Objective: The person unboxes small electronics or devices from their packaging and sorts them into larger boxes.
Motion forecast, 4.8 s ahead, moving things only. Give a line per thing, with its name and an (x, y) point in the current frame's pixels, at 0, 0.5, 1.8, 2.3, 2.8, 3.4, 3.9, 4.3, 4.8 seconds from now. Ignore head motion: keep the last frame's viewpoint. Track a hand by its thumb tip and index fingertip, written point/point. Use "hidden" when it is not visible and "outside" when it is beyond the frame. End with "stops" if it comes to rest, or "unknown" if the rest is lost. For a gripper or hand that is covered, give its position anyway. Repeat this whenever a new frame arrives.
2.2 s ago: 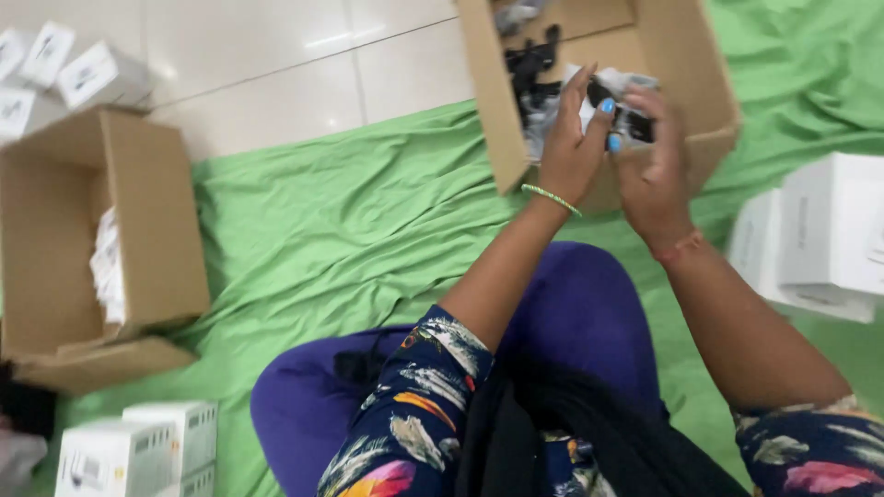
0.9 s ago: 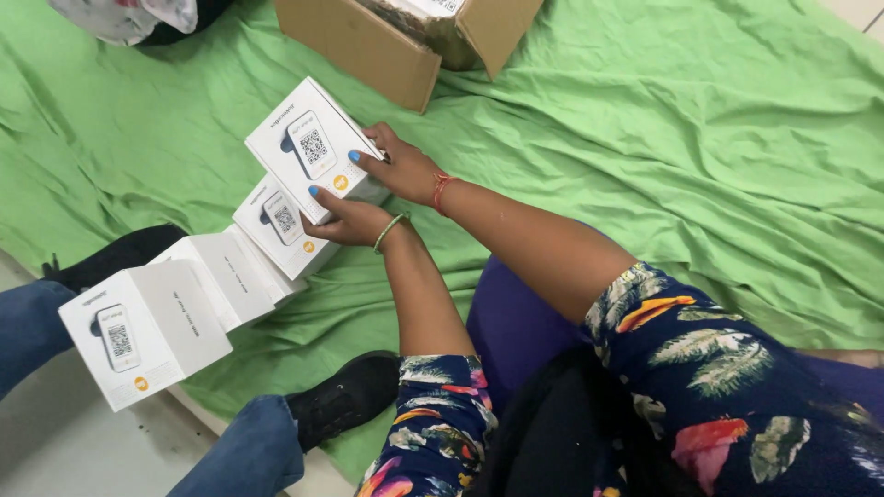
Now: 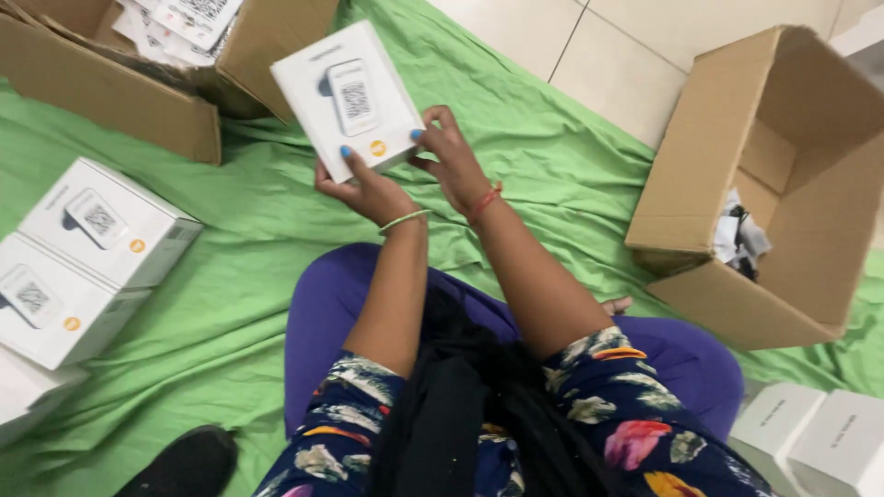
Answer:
white product box with QR picture: (348, 99) (537, 139) (515, 134) (522, 155) (527, 163) (539, 156) (539, 149) (536, 149) (520, 152)
left hand: (346, 154)/(326, 153) (494, 163)/(483, 149) (479, 146)/(432, 124) (437, 123)/(423, 123) (442, 126)/(459, 132) (511, 200)/(486, 113) (488, 147)/(483, 127) (506, 144)/(499, 124) (491, 137)/(483, 143)
right hand: (418, 134)/(426, 124) (552, 178)/(558, 171) (521, 193)/(517, 142) (561, 163)/(554, 154) (552, 205)/(549, 125) (551, 195)/(550, 127) (575, 146)/(574, 132) (521, 164)/(558, 152) (511, 192)/(534, 159)

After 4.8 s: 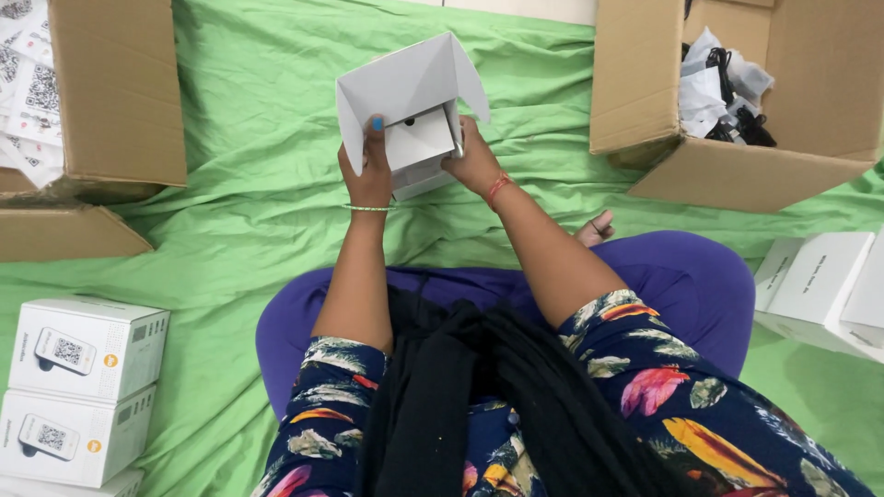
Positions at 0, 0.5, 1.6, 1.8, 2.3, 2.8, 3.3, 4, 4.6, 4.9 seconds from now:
white product box with QR picture: (412, 127) (422, 126) (412, 108) (413, 104) (414, 103) (406, 105) (444, 129) (444, 129) (444, 129) (437, 149)
black cable in a translucent bag: hidden hidden hidden hidden hidden hidden (483, 196) outside hidden hidden
left hand: (380, 121)/(381, 128) (405, 131)/(382, 96) (392, 123)/(380, 103) (391, 123)/(379, 102) (389, 122)/(381, 100) (388, 123)/(378, 102) (369, 198)/(366, 154) outside (495, 2)/outside (415, 243)/(381, 140)
right hand: (441, 161)/(452, 116) (433, 120)/(452, 116) (393, 138)/(399, 105) (386, 121)/(395, 90) (390, 140)/(396, 109) (394, 146)/(396, 112) (487, 202)/(474, 186) outside (490, 7)/outside (464, 203)/(416, 127)

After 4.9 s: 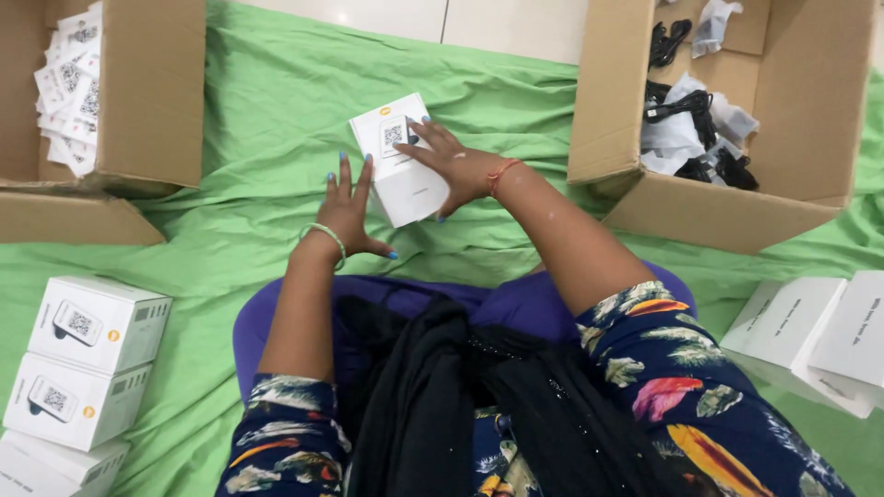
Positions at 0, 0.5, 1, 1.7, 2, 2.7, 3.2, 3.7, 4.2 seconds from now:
white product box with QR picture: (398, 157) (400, 155) (387, 138) (395, 132) (400, 131) (407, 120) (403, 130) (398, 127) (392, 130)
left hand: (391, 251)/(362, 152) (416, 215)/(368, 141) (384, 180)/(362, 127) (369, 148)/(373, 114) (373, 150)/(374, 116) (379, 159)/(383, 133) (379, 194)/(399, 161) (374, 149)/(345, 117) (373, 153)/(352, 101)
right hand: (437, 214)/(392, 141) (459, 203)/(424, 142) (454, 166)/(435, 99) (403, 195)/(395, 176) (400, 179)/(397, 161) (382, 147)/(374, 128) (445, 206)/(421, 206) (449, 179)/(439, 119) (447, 115)/(442, 117)

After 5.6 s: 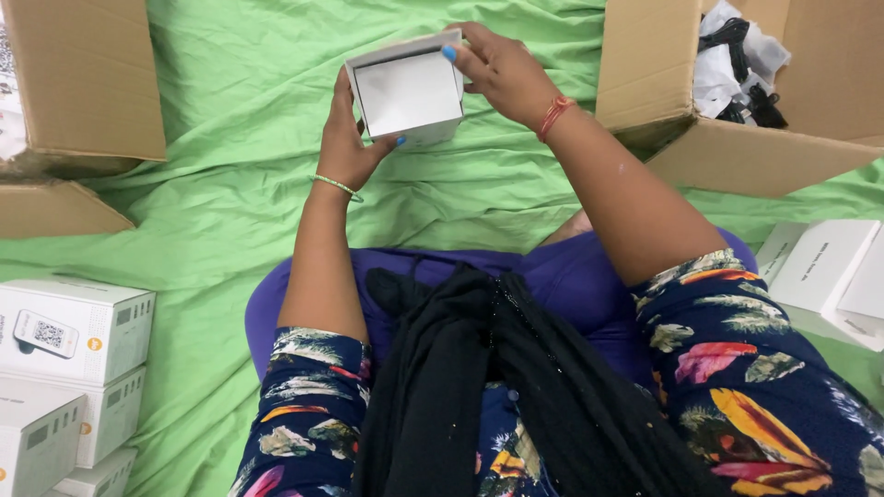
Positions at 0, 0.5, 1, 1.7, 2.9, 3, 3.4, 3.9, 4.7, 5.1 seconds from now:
white product box with QR picture: (406, 91) (404, 103) outside outside hidden hidden hidden hidden hidden outside
white product box with QR picture: (33, 442) (33, 442) (33, 442) (33, 442) (33, 442) (33, 442) (33, 442) (8, 421) (86, 223) (429, 101)
left hand: (400, 141)/(343, 60) (352, 101)/(332, 83) (409, 34)/outside outside (292, 134)/(278, 112) (222, 185)/(208, 168) (93, 420)/(70, 459) (12, 469)/outside (76, 286)/(66, 283) (351, 63)/(339, 32)
right hand: (452, 47)/(443, 43) (437, 72)/(452, 85) outside outside (297, 139)/(273, 124) (227, 190)/(200, 177) (91, 340)/(83, 314) (46, 399)/(25, 362) (155, 199)/(152, 175) (496, 46)/(458, 58)

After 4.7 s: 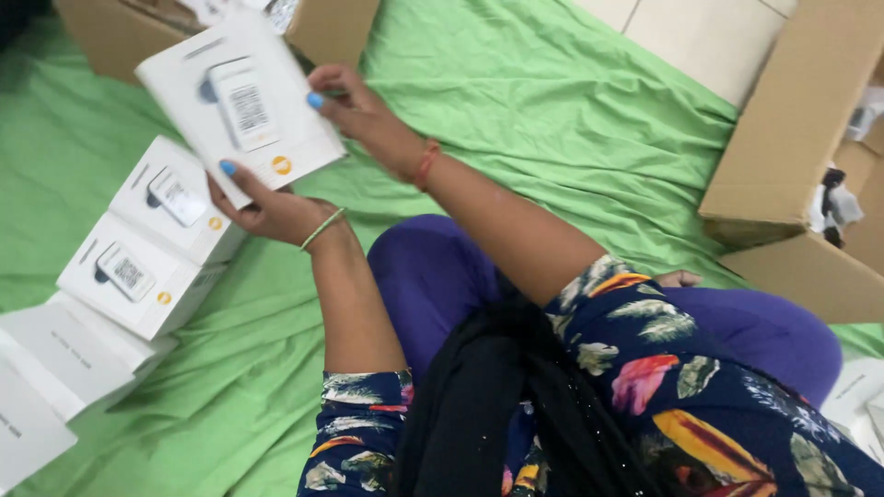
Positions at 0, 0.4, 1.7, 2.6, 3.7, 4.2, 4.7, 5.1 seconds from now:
white product box with QR picture: (242, 108) (626, 85) (573, 36) (577, 23) (644, 34) (639, 57) (643, 56) (696, 43)
left hand: (226, 167)/(208, 162) (555, 21)/outside (527, 104)/(545, 69) (522, 63)/(491, 18) (553, 120)/(565, 61) (527, 66)/(522, 45) (539, 50)/(527, 39) (545, 44)/(537, 11)
right hand: (314, 103)/(309, 78) (710, 45)/(649, 45) (557, 126)/(560, 119) (573, 86)/(586, 65) (624, 58)/(596, 71) (555, 145)/(539, 127) (556, 124)/(537, 117) (550, 80)/(535, 50)

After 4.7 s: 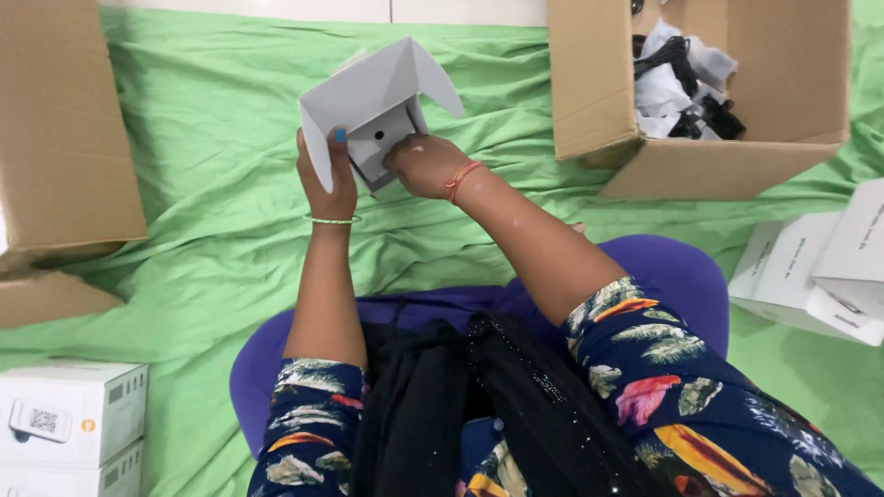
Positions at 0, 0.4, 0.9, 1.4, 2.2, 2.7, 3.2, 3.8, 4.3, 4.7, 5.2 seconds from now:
white product box with QR picture: (373, 121) (332, 123) (334, 124) (338, 130) (336, 110) (337, 109) (359, 127) (420, 112) (420, 112) (420, 112) (332, 165)
black cable in a translucent bag: hidden hidden hidden hidden hidden hidden hidden (434, 78) outside hidden hidden
left hand: (336, 130)/(328, 123) (333, 126)/(319, 103) (334, 124)/(324, 101) (357, 154)/(334, 101) (362, 124)/(335, 98) (361, 121)/(334, 98) (366, 136)/(339, 106) (353, 119)/(341, 85) outside (433, 34)/outside (364, 211)/(329, 164)
right hand: (404, 172)/(388, 171) (375, 142)/(350, 124) (363, 135)/(354, 118) (391, 134)/(381, 123) (330, 119)/(325, 87) (341, 134)/(338, 103) (391, 166)/(393, 145) (433, 89)/(423, 74) outside outside (397, 194)/(363, 148)

